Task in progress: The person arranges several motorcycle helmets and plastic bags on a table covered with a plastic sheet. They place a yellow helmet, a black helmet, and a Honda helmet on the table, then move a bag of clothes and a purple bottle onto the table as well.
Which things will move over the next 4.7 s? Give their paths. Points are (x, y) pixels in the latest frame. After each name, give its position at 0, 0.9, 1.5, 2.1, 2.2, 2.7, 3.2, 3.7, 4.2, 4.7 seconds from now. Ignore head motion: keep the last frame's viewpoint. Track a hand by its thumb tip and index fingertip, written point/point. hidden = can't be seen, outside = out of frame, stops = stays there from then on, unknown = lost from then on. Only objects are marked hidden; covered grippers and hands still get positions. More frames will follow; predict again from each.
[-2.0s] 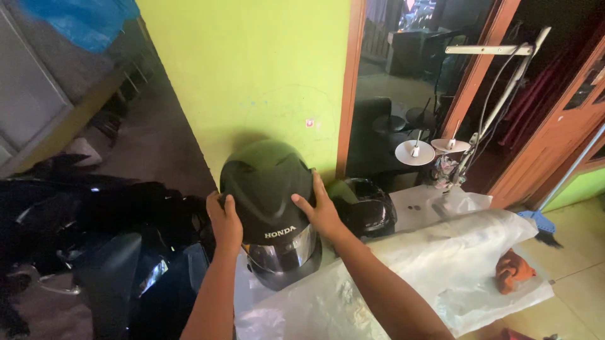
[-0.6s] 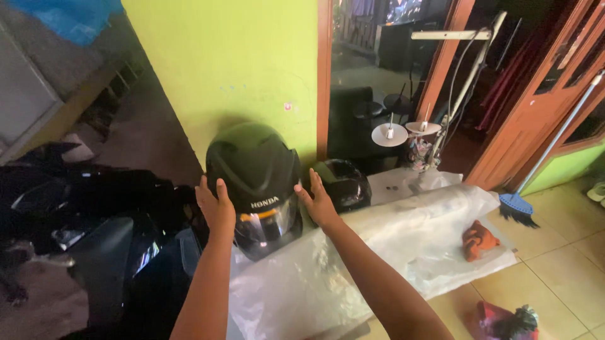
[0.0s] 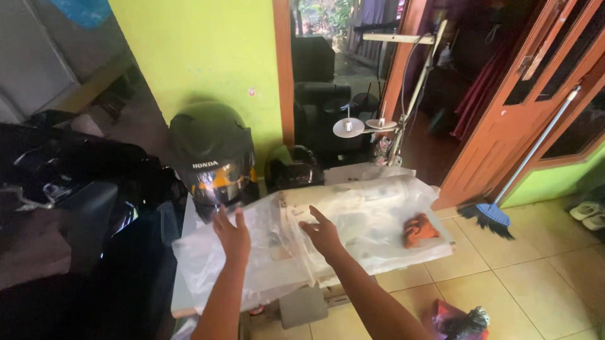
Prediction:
left hand: (240, 210)/(222, 206) (308, 338)/(282, 317) outside outside outside outside outside outside outside outside
right hand: (299, 224)/(310, 207) outside/(342, 332) outside outside outside outside outside outside outside outside

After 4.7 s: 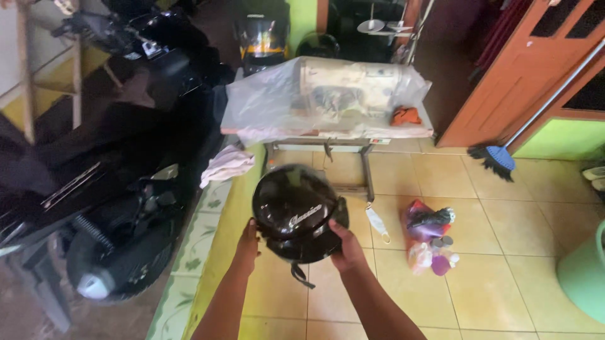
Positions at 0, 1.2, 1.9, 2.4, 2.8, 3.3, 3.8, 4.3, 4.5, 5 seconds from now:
glossy black Classico helmet: (298, 212) outside outside outside (298, 1) (303, 1) (307, 7) (306, 9) (307, 11) (309, 5)
left hand: (251, 218)/(250, 220) (292, 53)/(292, 51) (274, 38)/(276, 34) (288, 41)/(277, 35) (285, 38)/(274, 31) (291, 37)/(277, 16) (289, 39)/(280, 18) (292, 45)/(280, 26) (292, 51)/(282, 37) (305, 59)/(303, 59)
right hand: (327, 215)/(321, 217) outside outside (322, 2)/(321, 7) (314, 9)/(311, 15) (322, 11)/(319, 17) (325, 14)/(323, 23) (320, 9)/(318, 21) (322, 9)/(320, 22) (332, 13)/(325, 26)

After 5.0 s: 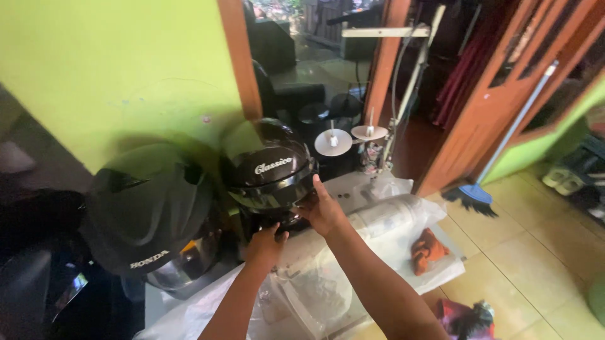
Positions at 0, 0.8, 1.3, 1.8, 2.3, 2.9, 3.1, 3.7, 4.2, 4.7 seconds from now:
orange cloth: (427, 250) (427, 250) (421, 248) (415, 247) (336, 317) outside outside outside hidden hidden
left hand: (285, 232)/(277, 225) (377, 246)/(379, 234) (405, 270)/(403, 258) (396, 278)/(382, 259) (334, 310)/(330, 298) outside outside outside (377, 337)/(374, 325) outside/(455, 339)
right hand: (315, 175)/(303, 183) (428, 234)/(426, 238) (416, 259)/(410, 239) (418, 258)/(421, 250) (334, 319)/(332, 313) outside outside outside (365, 320)/(361, 310) outside/(469, 334)

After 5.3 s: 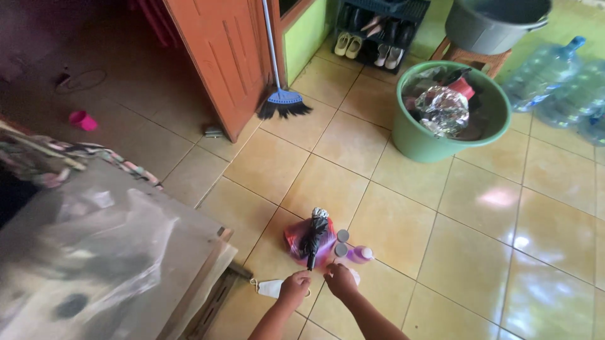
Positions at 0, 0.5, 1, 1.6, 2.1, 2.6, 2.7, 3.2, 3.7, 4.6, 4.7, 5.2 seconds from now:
folded black umbrella: (315, 236) (315, 236) (319, 226) (272, 231) (267, 238) (272, 239) (269, 240) (152, 272) hidden hidden hidden hidden
red plastic bag with purple contents: (307, 242) (307, 242) (307, 242) (316, 236) (320, 240) (299, 252) (307, 256) (297, 235) (72, 215) outside outside (16, 200)
left hand: (311, 277)/(312, 271) (300, 269)/(302, 262) (300, 265)/(297, 260) (280, 259)/(269, 256) (279, 265)/(268, 259) (293, 264)/(283, 271) (295, 262)/(283, 264) (272, 254)/(260, 256) (86, 279)/(82, 262) outside outside outside
right hand: (325, 275)/(326, 271) (314, 265)/(320, 259) (312, 255)/(313, 254) (289, 251)/(287, 244) (297, 244)/(294, 239) (289, 227)/(285, 226) (294, 225)/(289, 217) (310, 183)/(295, 166) (65, 63)/(89, 60) outside outside (62, 137)/(66, 121)

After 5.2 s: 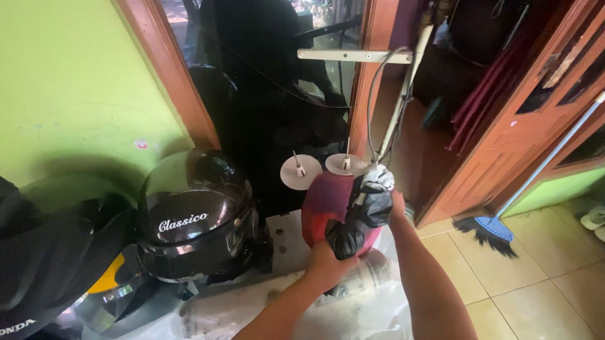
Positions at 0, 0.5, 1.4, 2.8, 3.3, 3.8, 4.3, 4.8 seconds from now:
folded black umbrella: (363, 212) (347, 202) (302, 188) (295, 190) (298, 196) (297, 221) (265, 211) (268, 207)
red plastic bag with purple contents: (331, 210) (312, 220) (323, 223) (317, 226) (313, 231) (308, 212) stops
left hand: (359, 258)/(345, 242) (344, 248)/(329, 231) (304, 227)/(289, 222) (292, 231)/(283, 224) (305, 232)/(299, 244) (314, 246)/(298, 230) (279, 252)/(270, 238) (290, 247)/(290, 238)
right hand: (371, 194)/(378, 187) (342, 209)/(354, 192) (353, 208)/(355, 212) (316, 204)/(323, 185) (306, 227)/(318, 204) (298, 227)/(304, 214) (272, 230)/(278, 209) (291, 236)/(292, 224)

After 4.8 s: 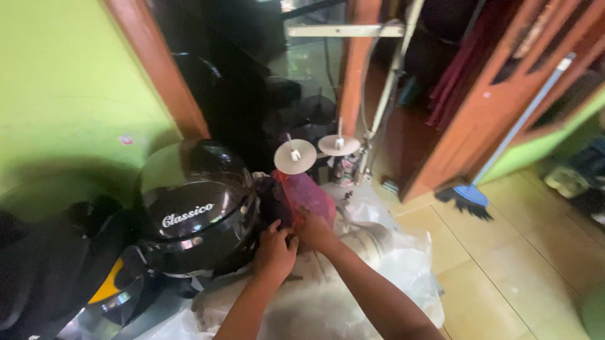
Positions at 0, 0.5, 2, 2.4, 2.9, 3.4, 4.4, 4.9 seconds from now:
small pale pink plastic bag: hidden hidden outside outside outside outside (505, 311) (458, 235)
left hand: (296, 239)/(294, 231) (386, 271)/(389, 258) outside outside outside outside (463, 300)/(473, 289) (377, 216)/(383, 215)
right hand: (293, 229)/(293, 217) (393, 256)/(389, 242) outside outside outside outside (532, 315)/(516, 295) (480, 233)/(470, 221)

